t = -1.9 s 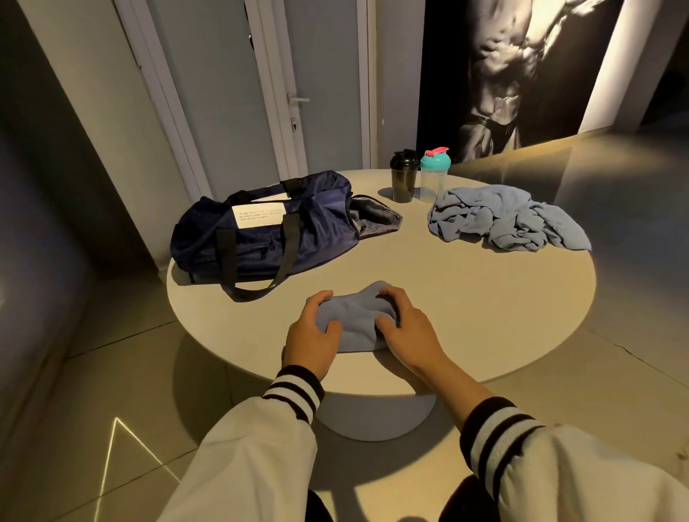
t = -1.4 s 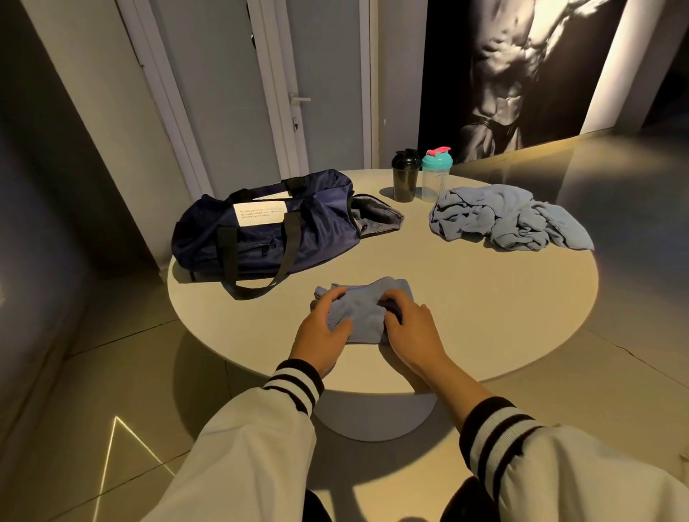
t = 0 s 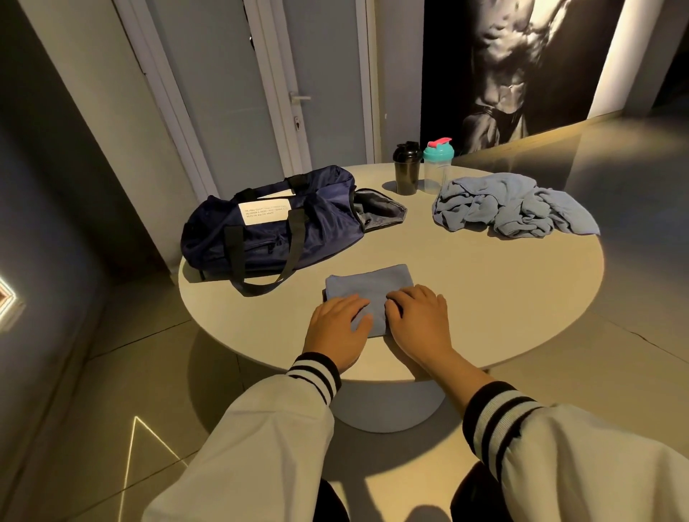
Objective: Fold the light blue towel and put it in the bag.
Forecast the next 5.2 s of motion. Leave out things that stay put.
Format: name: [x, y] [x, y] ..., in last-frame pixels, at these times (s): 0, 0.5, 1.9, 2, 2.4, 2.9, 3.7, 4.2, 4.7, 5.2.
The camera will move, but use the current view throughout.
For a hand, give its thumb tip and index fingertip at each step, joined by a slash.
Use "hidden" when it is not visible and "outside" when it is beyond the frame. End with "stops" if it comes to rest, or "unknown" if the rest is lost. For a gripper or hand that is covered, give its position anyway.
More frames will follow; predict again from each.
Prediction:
light blue towel: [371, 295] [387, 295] [365, 303] [367, 304] [375, 303] [366, 306] [354, 257] [307, 191] [261, 163] [281, 195]
left hand: [365, 313]/[363, 300] [390, 334]/[386, 308] [343, 291]/[318, 268] [348, 297]/[337, 267] [367, 302]/[365, 286] [361, 296]/[355, 284] [354, 267]/[355, 246] [308, 196]/[306, 175] [258, 162]/[262, 152] [277, 189]/[283, 190]
right hand: [394, 301]/[388, 304] [420, 310]/[410, 307] [389, 295]/[390, 282] [390, 296]/[389, 287] [400, 296]/[400, 296] [388, 293]/[374, 299] [369, 266]/[359, 254] [318, 188]/[311, 188] [295, 158]/[302, 156] [309, 202]/[320, 205]

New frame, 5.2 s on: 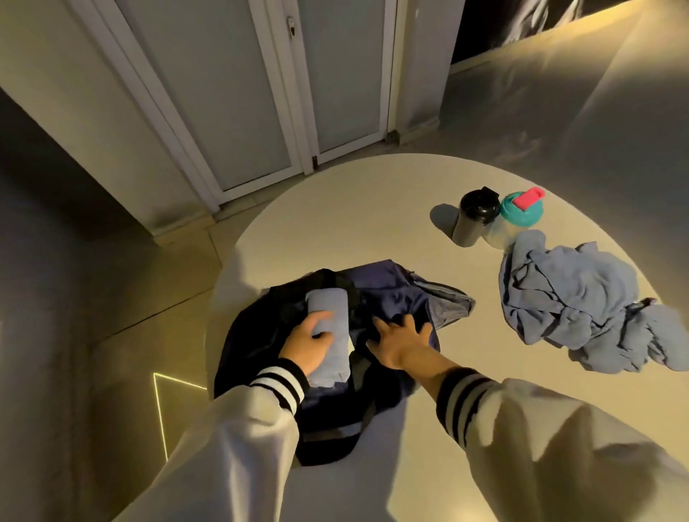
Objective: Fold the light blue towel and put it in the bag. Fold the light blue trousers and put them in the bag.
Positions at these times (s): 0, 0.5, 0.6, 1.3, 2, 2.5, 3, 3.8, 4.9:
light blue towel: [333, 335] [364, 384] [367, 398] [406, 360] [421, 360] [403, 345] [424, 360] [415, 337] [390, 317]
navy duffel bag: [321, 347] [341, 360] [342, 362] [351, 357] [350, 357] [347, 359] [351, 363] [347, 356] [335, 338]
left hand: [329, 331]/[331, 315] [361, 367]/[374, 364] [365, 381]/[377, 381] [395, 340]/[405, 341] [418, 350]/[402, 339] [414, 346]/[388, 327] [423, 377]/[415, 352] [416, 343]/[400, 314] [472, 382]/[477, 362]
right hand: [367, 338]/[375, 319] [417, 378]/[422, 347] [412, 377]/[415, 358] [431, 371]/[437, 343] [446, 379]/[443, 351] [458, 395]/[443, 363] [445, 387]/[454, 354] [436, 349]/[434, 317] [502, 378]/[488, 362]

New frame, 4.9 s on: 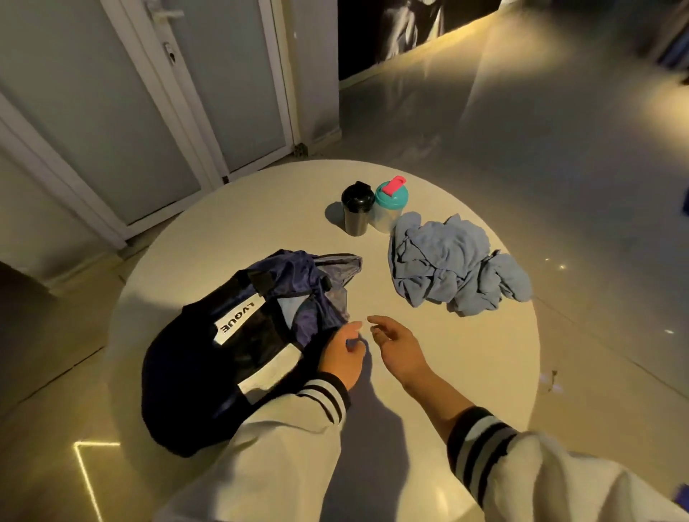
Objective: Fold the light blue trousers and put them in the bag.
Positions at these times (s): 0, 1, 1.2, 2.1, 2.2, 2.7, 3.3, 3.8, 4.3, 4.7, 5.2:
light blue towel: [446, 255] [455, 249] [461, 245] [464, 303] [448, 326] [414, 346] [424, 386] [429, 433] [424, 410] [420, 416] [421, 423]
left hand: [358, 345]/[362, 328] [462, 275]/[448, 262] [462, 262]/[460, 251] [382, 361]/[386, 360] [356, 396]/[369, 384] [391, 454]/[386, 421] [371, 464]/[365, 448] [342, 505]/[345, 486] [376, 486]/[363, 461] [298, 494]/[293, 480] [348, 503]/[348, 502]
right hand: [378, 335]/[367, 325] [480, 286]/[476, 271] [480, 279]/[477, 267] [440, 378]/[422, 371] [423, 410]/[403, 399] [407, 434]/[398, 416] [404, 467]/[395, 447] [413, 505]/[394, 491] [403, 505]/[392, 456] [417, 471]/[415, 440] [403, 498]/[391, 469]

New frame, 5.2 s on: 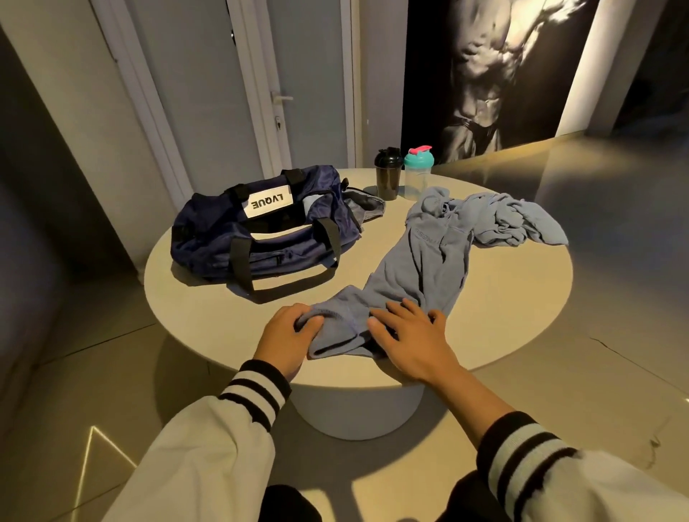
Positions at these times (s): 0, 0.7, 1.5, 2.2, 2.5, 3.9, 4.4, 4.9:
light blue towel: [411, 278] [406, 292] [424, 308] [393, 311] [383, 313] [410, 315] [413, 305] [403, 293]
left hand: [318, 318]/[319, 323] [311, 317]/[306, 291] [344, 327]/[346, 306] [335, 324]/[324, 302] [359, 312]/[359, 294] [385, 319]/[372, 302] [311, 296]/[295, 281] [295, 277]/[283, 265]
right hand: [376, 318]/[372, 312] [366, 332]/[363, 312] [356, 333]/[352, 317] [391, 315]/[391, 307] [405, 317]/[398, 301] [453, 311]/[452, 290] [339, 305]/[339, 291] [322, 289]/[325, 275]

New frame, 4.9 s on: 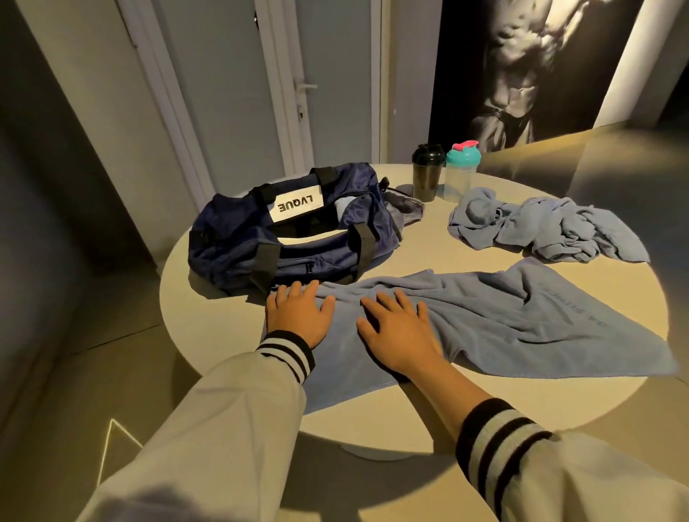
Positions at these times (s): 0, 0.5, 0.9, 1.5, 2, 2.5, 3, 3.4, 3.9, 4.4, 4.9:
light blue towel: [458, 323] [474, 335] [473, 350] [460, 341] [457, 348] [452, 351] [448, 345] [433, 350] [456, 347] [470, 340] [460, 349]
left hand: [328, 297]/[313, 280] [384, 356]/[370, 322] [403, 369]/[381, 343] [439, 365]/[426, 333] [524, 376]/[521, 340] [562, 375]/[549, 343] [519, 367]/[499, 337] [378, 291]/[372, 283] [459, 374]/[442, 321] [437, 345]/[423, 308] [393, 346]/[380, 324]
right hand: [361, 315]/[363, 296] [402, 372]/[412, 331] [423, 372]/[435, 341] [460, 366]/[455, 352] [546, 364]/[534, 344] [632, 380]/[633, 356] [590, 358]/[626, 307] [436, 374]/[405, 364] [493, 363]/[483, 331] [464, 346]/[462, 316] [453, 318]/[444, 303]

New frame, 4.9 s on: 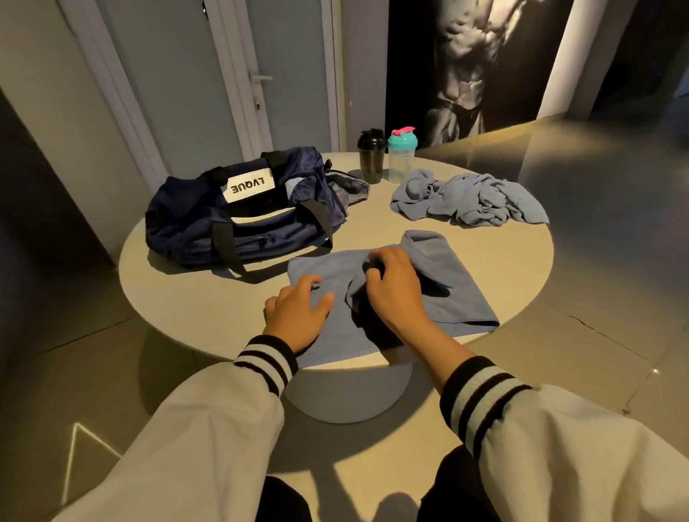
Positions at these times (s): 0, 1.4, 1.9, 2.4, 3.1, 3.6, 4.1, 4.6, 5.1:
light blue towel: [385, 293] [386, 295] [388, 296] [384, 300] [379, 304] [371, 303] [369, 304] [372, 304] [384, 302]
left hand: [331, 295]/[322, 280] [322, 334]/[322, 317] [317, 340]/[319, 322] [307, 347]/[309, 337] [319, 364]/[300, 363] [318, 340]/[324, 327] [364, 340]/[369, 339] [373, 346]/[376, 331] [334, 297]/[332, 286]
right hand: [377, 267]/[372, 256] [340, 328]/[333, 318] [340, 329]/[336, 326] [332, 340]/[327, 344] [325, 352]/[323, 357] [358, 340]/[352, 322] [413, 336]/[413, 341] [411, 333]/[412, 337] [401, 293]/[408, 297]

